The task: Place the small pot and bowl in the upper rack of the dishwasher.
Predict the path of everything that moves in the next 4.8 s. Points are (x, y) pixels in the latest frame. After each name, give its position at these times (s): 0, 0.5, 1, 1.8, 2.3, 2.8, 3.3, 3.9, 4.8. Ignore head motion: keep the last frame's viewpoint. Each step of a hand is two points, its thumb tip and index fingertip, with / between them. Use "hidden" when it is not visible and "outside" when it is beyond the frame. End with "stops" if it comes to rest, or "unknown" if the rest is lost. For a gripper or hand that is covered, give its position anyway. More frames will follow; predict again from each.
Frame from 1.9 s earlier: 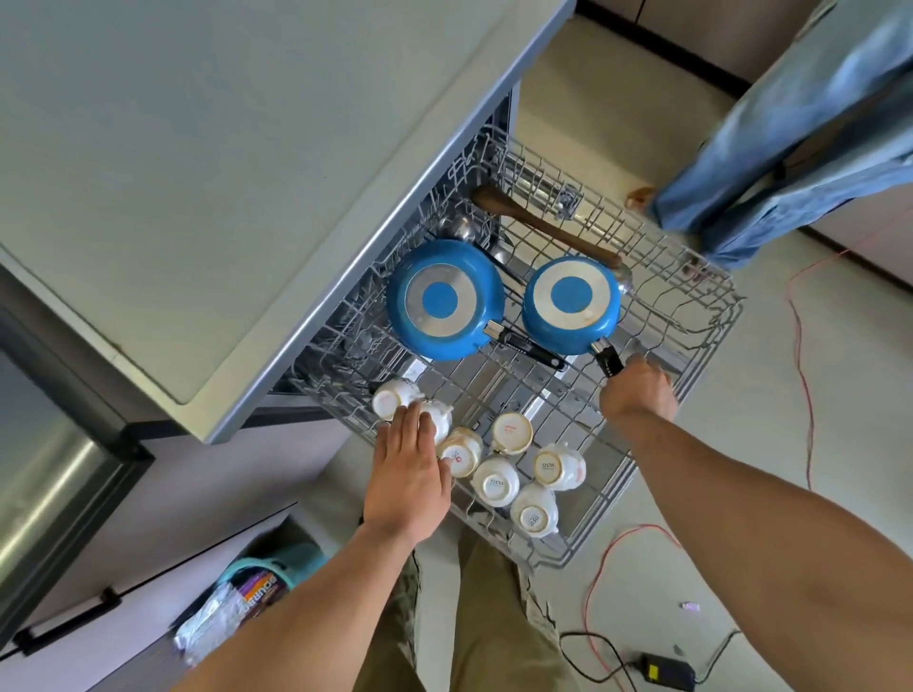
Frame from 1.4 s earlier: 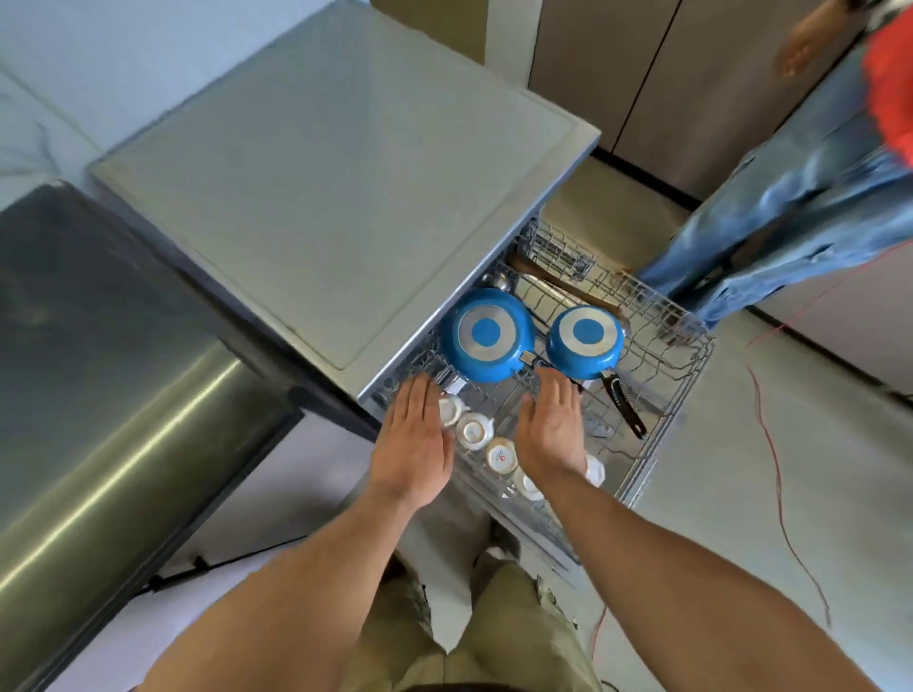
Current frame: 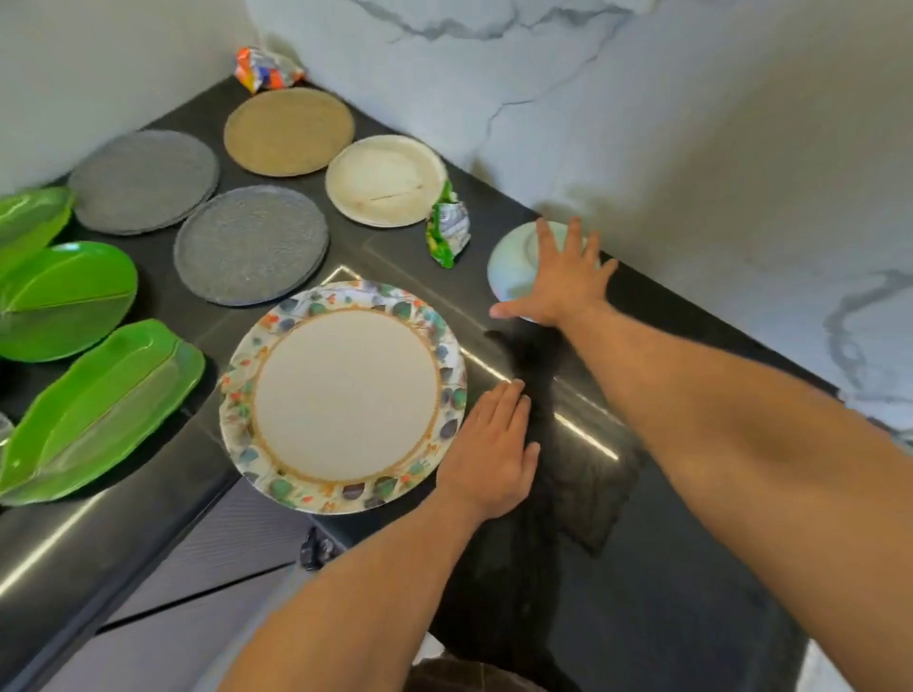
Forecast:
pale green bowl: (531, 267) (545, 267) (602, 332) outside outside outside outside outside outside
left hand: (537, 439)/(522, 394) (538, 440)/(526, 394) (546, 472)/(536, 418) outside outside outside outside outside outside
right hand: (492, 312)/(544, 222) (502, 299)/(553, 214) (544, 378)/(621, 287) outside outside outside outside outside outside

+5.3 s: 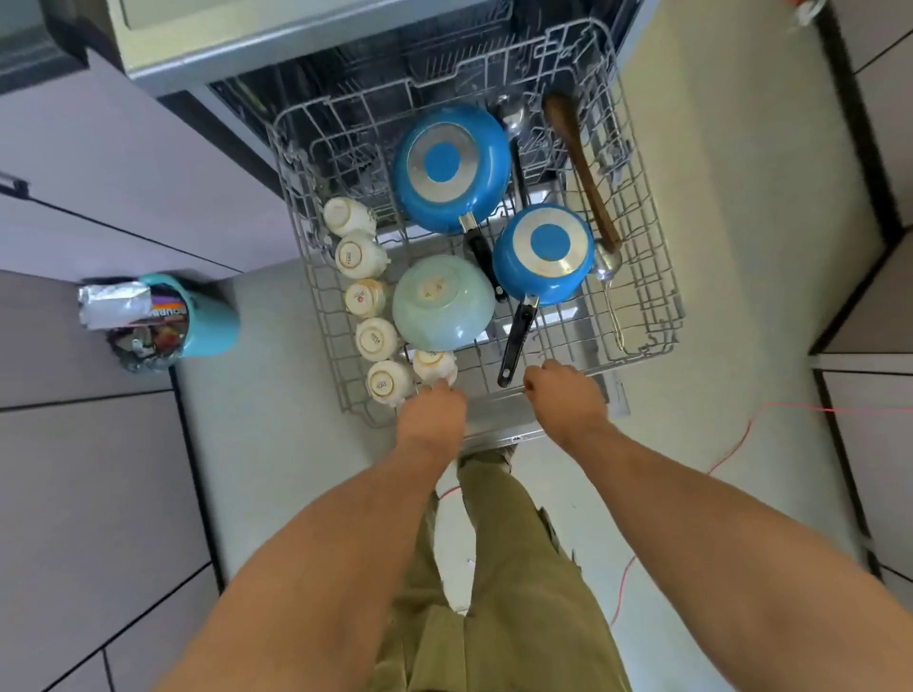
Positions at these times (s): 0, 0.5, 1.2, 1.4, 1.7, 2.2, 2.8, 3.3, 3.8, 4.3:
upper dishwasher rack: (478, 235) (476, 234) (455, 151) (452, 126) (452, 128) (439, 83) (438, 75) (428, 73) stops
left hand: (434, 415)/(444, 400) (436, 413)/(441, 387) (408, 308)/(414, 289) (408, 282)/(407, 263) (416, 316)/(400, 268) (402, 245)/(378, 181) (394, 195)/(365, 119) (399, 204)/(386, 139) (443, 222)/(430, 169) (452, 243)/(437, 194)
right hand: (535, 388)/(532, 379) (537, 384)/(532, 379) (502, 276)/(504, 280) (506, 254)/(503, 244) (521, 296)/(519, 242) (503, 218)/(494, 152) (493, 175)/(473, 93) (476, 202)/(455, 144) (473, 199)/(460, 155) (475, 234)/(464, 186)

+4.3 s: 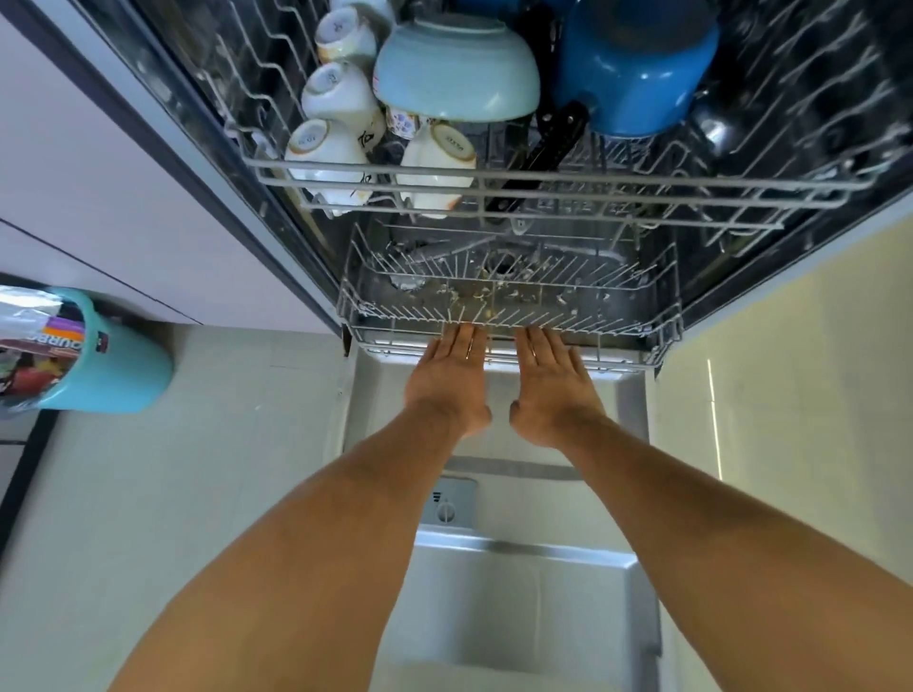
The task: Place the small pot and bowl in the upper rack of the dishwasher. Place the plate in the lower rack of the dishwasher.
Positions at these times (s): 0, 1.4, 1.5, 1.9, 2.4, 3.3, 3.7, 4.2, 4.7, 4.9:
lower dishwasher rack: (506, 297) (496, 481) (492, 497) (476, 482) stops
left hand: (476, 400)/(479, 320) outside outside unknown
right hand: (518, 399)/(523, 322) outside outside outside unknown

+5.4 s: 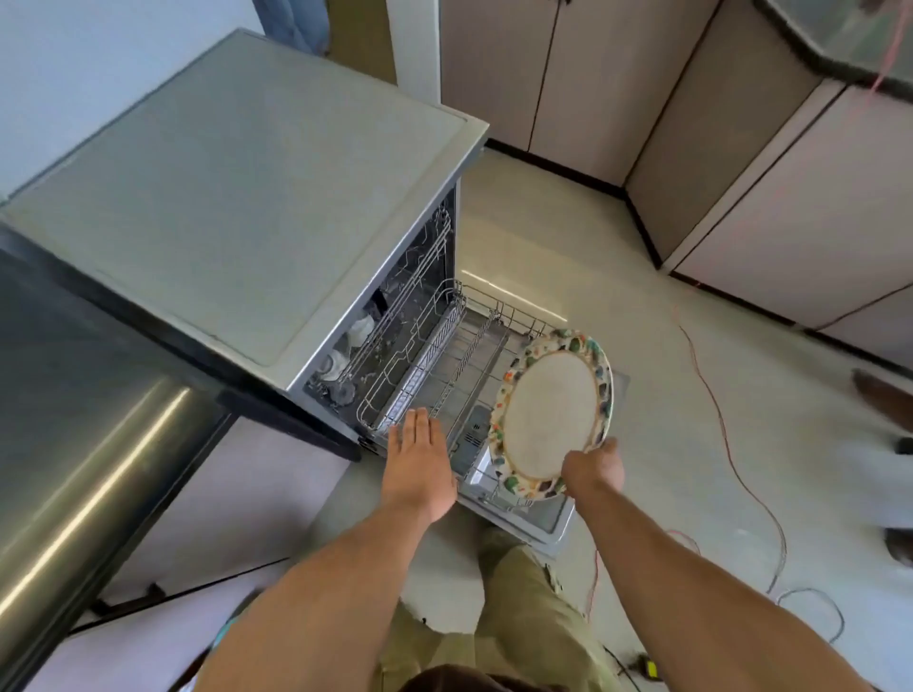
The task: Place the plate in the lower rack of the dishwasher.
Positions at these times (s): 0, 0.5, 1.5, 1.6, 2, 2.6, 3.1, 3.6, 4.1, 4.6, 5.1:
large floral-rimmed plate: (551, 414) (507, 303) (474, 297) stops
left hand: (444, 460)/(431, 407) (474, 386)/(454, 352) (473, 390)/(452, 365) (472, 388)/(451, 362) (469, 381)/(445, 352) (287, 536)/(242, 487) outside outside outside outside outside
right hand: (577, 467)/(590, 450) (537, 328)/(536, 312) (492, 304)/(495, 288) (493, 305)/(498, 283) (491, 341)/(484, 312) (308, 494)/(286, 449) outside outside outside outside outside

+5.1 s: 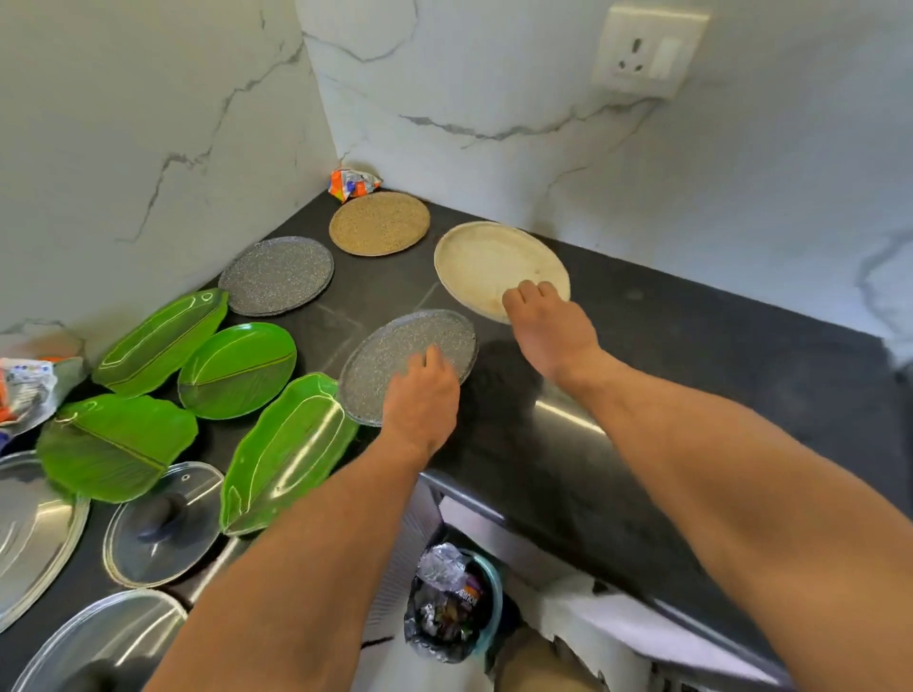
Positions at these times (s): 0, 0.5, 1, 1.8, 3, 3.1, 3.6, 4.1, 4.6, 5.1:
small cream plate: (499, 270) (881, 684) hidden outside outside outside outside outside outside hidden
gray speckled plate: (407, 365) (618, 558) outside outside outside outside outside outside outside outside
left hand: (435, 387)/(439, 379) (680, 666)/(693, 601) outside outside outside outside outside outside outside outside
right hand: (536, 326)/(523, 310) outside outside outside outside outside outside outside outside outside

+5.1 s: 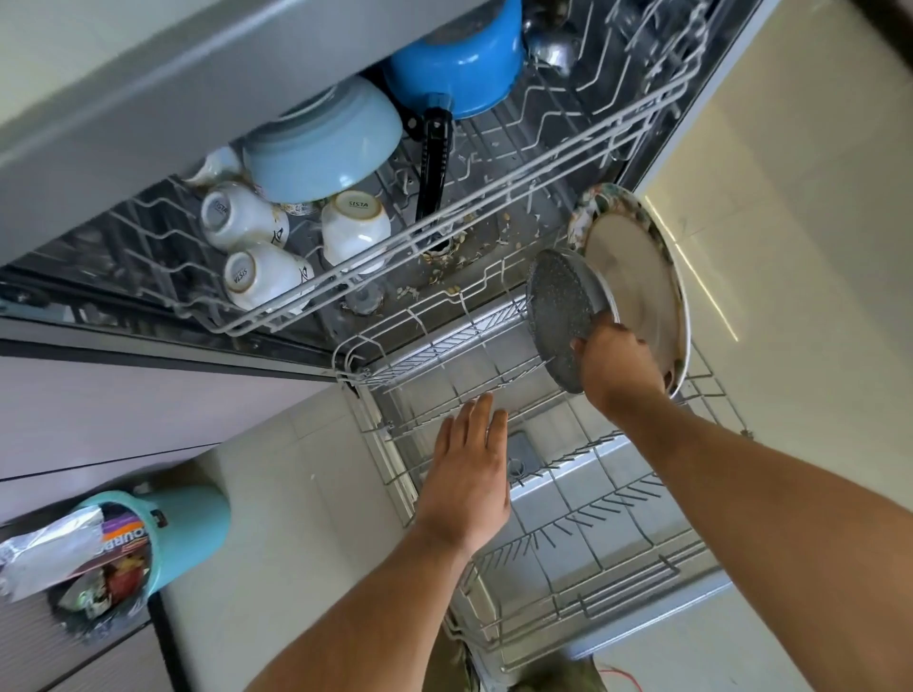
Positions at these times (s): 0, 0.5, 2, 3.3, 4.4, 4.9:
left hand: (501, 472)/(498, 406) (522, 547)/(499, 441) outside outside unknown
right hand: (590, 336)/(601, 333) (614, 449)/(631, 403) outside outside unknown

